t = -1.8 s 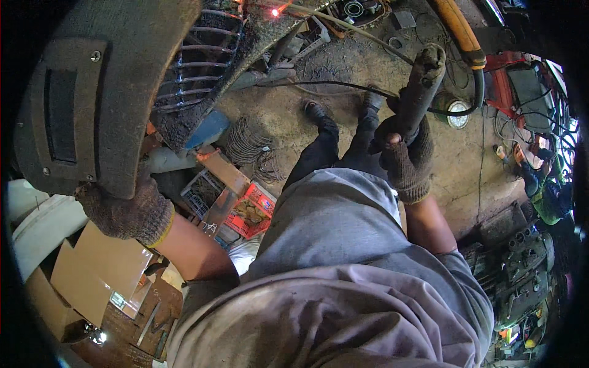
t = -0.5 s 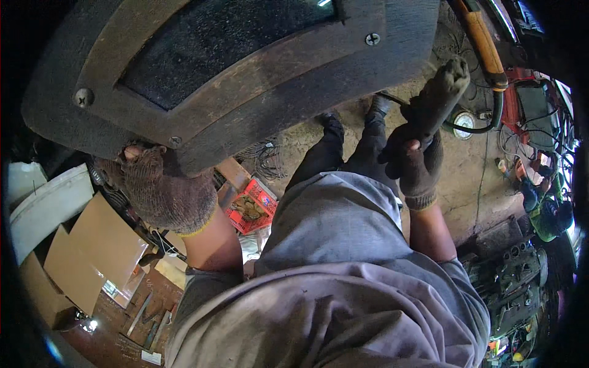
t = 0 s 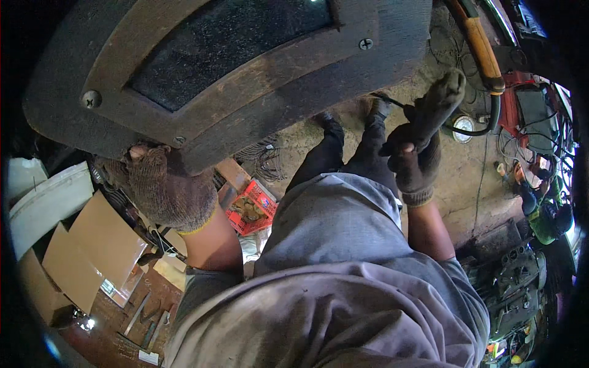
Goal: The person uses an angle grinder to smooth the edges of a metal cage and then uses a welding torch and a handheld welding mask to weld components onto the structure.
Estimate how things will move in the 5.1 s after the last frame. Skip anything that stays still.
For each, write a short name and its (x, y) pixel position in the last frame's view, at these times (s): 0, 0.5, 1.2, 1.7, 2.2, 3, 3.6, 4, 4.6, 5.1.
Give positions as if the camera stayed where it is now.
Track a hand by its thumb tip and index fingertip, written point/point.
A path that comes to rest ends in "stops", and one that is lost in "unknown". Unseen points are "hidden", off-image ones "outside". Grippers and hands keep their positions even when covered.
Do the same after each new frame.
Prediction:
handheld welding mask: (228, 69) (158, 67) (119, 70) (238, 67) (235, 71) (233, 75) stops
welding electrode holder with rod: (433, 112) (450, 117) (430, 110) (431, 110) (432, 110) (427, 109) (428, 107) (428, 105) (429, 103) (431, 99)
left hand: (185, 143)/(134, 139) (155, 137)/(120, 136) (112, 138)/(86, 141) (202, 133)/(150, 124) (187, 141)/(134, 137) unknown
right hand: (414, 141)/(404, 118) (416, 150)/(421, 112) (400, 142)/(403, 119) (404, 145)/(405, 112) (408, 142)/(406, 112) (400, 148)/(399, 113) (402, 148)/(400, 111) (402, 145)/(403, 110) (400, 144)/(402, 107) (402, 138)/(404, 106)

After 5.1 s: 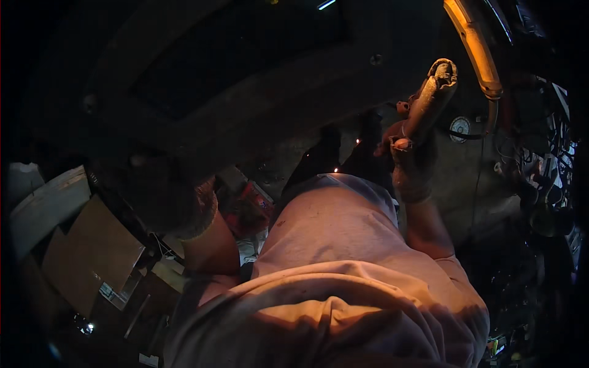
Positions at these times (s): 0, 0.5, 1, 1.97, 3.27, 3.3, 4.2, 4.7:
handheld welding mask: (232, 78) (184, 70) (87, 94) (105, 86) (252, 81) (252, 80) (229, 80) (89, 98)
welding electrode holder with rod: (429, 102) (448, 113) (434, 115) (428, 114) (428, 112) (428, 112) (440, 126) (426, 114)
left hand: (200, 143)/(151, 131) (167, 146)/(113, 147) (112, 149)/(71, 166) (118, 160)/(85, 159) (213, 158)/(157, 151) (213, 158)/(156, 151) (205, 153)/(148, 147) (96, 174)/(72, 174)
right hand: (401, 141)/(402, 108) (418, 141)/(417, 106) (412, 149)/(407, 115) (404, 150)/(406, 116) (403, 148)/(402, 119) (404, 148)/(403, 119) (404, 153)/(411, 129) (404, 148)/(407, 114)

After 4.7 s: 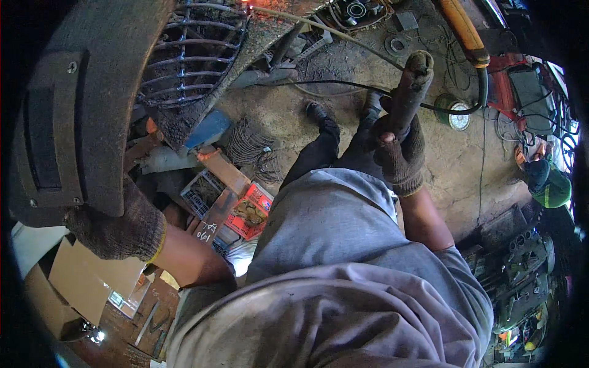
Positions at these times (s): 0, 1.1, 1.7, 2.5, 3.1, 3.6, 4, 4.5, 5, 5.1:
handheld welding mask: (78, 115) (215, 81) (211, 85) (211, 90) stops
welding electrode holder with rod: (406, 97) (407, 85) stops
left hand: (87, 180)/(68, 182) (158, 170)/(108, 161) (184, 172)/(143, 166) (183, 168)/(137, 160) (178, 168)/(133, 164) (180, 168)/(132, 165) (177, 169)/(130, 166) (173, 167)/(125, 164) stops
right hand: (382, 134)/(388, 101) (384, 123)/(385, 100) (392, 121)/(384, 100) (388, 126)/(382, 102) (394, 124)/(382, 101) (389, 128)/(382, 107) (387, 129)/(384, 108) stops

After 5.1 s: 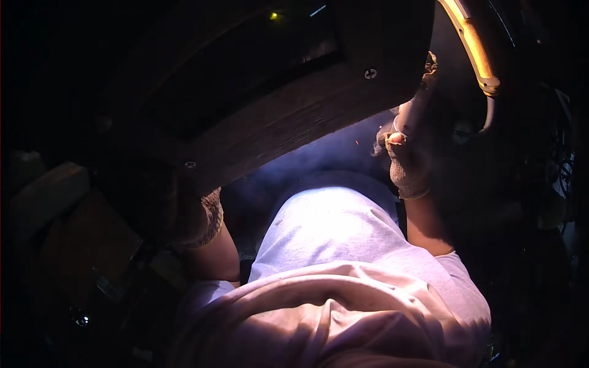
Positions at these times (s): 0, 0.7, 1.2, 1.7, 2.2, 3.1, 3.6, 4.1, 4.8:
handheld welding mask: (234, 85) (230, 81) (226, 84) (117, 97) (111, 100) (112, 89) (109, 85) (112, 88) (125, 86)
welding electrode holder with rod: (417, 99) (415, 97) (414, 98) (440, 108) (423, 111) (414, 102) (409, 97) (409, 98) (406, 103)
left hand: (186, 154)/(135, 147) (186, 152)/(132, 146) (186, 156)/(131, 151) (134, 151)/(91, 170) (132, 159)/(91, 169) (121, 163)/(89, 162) (125, 153)/(88, 159) (139, 147)/(95, 161) (145, 149)/(104, 160)
right hand: (394, 136)/(392, 105) (391, 134)/(387, 102) (388, 135)/(387, 112) (416, 139)/(413, 106) (402, 146)/(399, 113) (393, 141)/(396, 108) (388, 136)/(394, 108) (389, 136)/(392, 108) (387, 143)/(392, 114)

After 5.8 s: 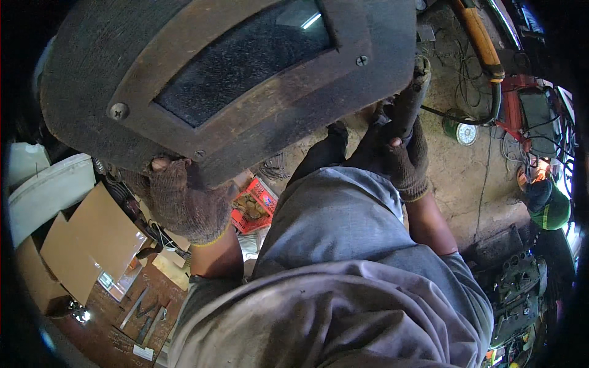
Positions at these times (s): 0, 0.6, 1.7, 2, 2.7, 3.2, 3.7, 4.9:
handheld welding mask: (235, 75) (203, 74) (245, 73) (243, 72) (224, 80) (221, 84) (208, 91) (98, 116)
welding electrode holder with rod: (410, 99) (412, 99) (412, 99) (415, 93) (413, 92) (415, 84) (413, 83) (419, 104)
left hand: (233, 154)/(167, 147) (184, 145)/(135, 146) (203, 148)/(165, 143) (198, 147)/(157, 136) (209, 160)/(161, 154) (196, 166)/(148, 167) (187, 170)/(145, 170) (126, 160)/(91, 179)
right hand: (391, 136)/(394, 108) (394, 137)/(395, 109) (396, 136)/(392, 110) (399, 131)/(390, 111) (400, 131)/(395, 110) (411, 120)/(394, 109) (414, 121)/(396, 110) (400, 144)/(401, 113)

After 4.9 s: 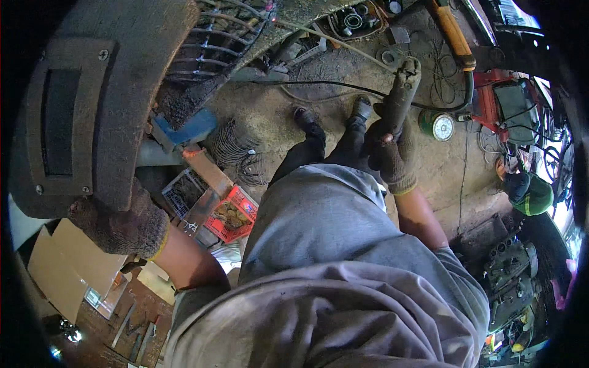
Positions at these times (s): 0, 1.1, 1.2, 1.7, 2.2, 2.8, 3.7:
handheld welding mask: (87, 110) (217, 82) (220, 81) (226, 79) (224, 78) stops
welding electrode holder with rod: (398, 98) (393, 91) (392, 91) (396, 89) (393, 87) (391, 85) (389, 83)
left hand: (113, 158)/(77, 178) (190, 157)/(149, 155) (188, 160)/(157, 155) (200, 150)/(177, 145) (186, 150)/(164, 145) (180, 151)/(155, 146) (177, 152)/(149, 146)
right hand: (382, 135)/(381, 108) (380, 127)/(374, 104) (386, 124)/(371, 104) (382, 126)/(375, 100) (376, 129)/(372, 99) (375, 128)/(372, 97) (374, 123)/(368, 102)

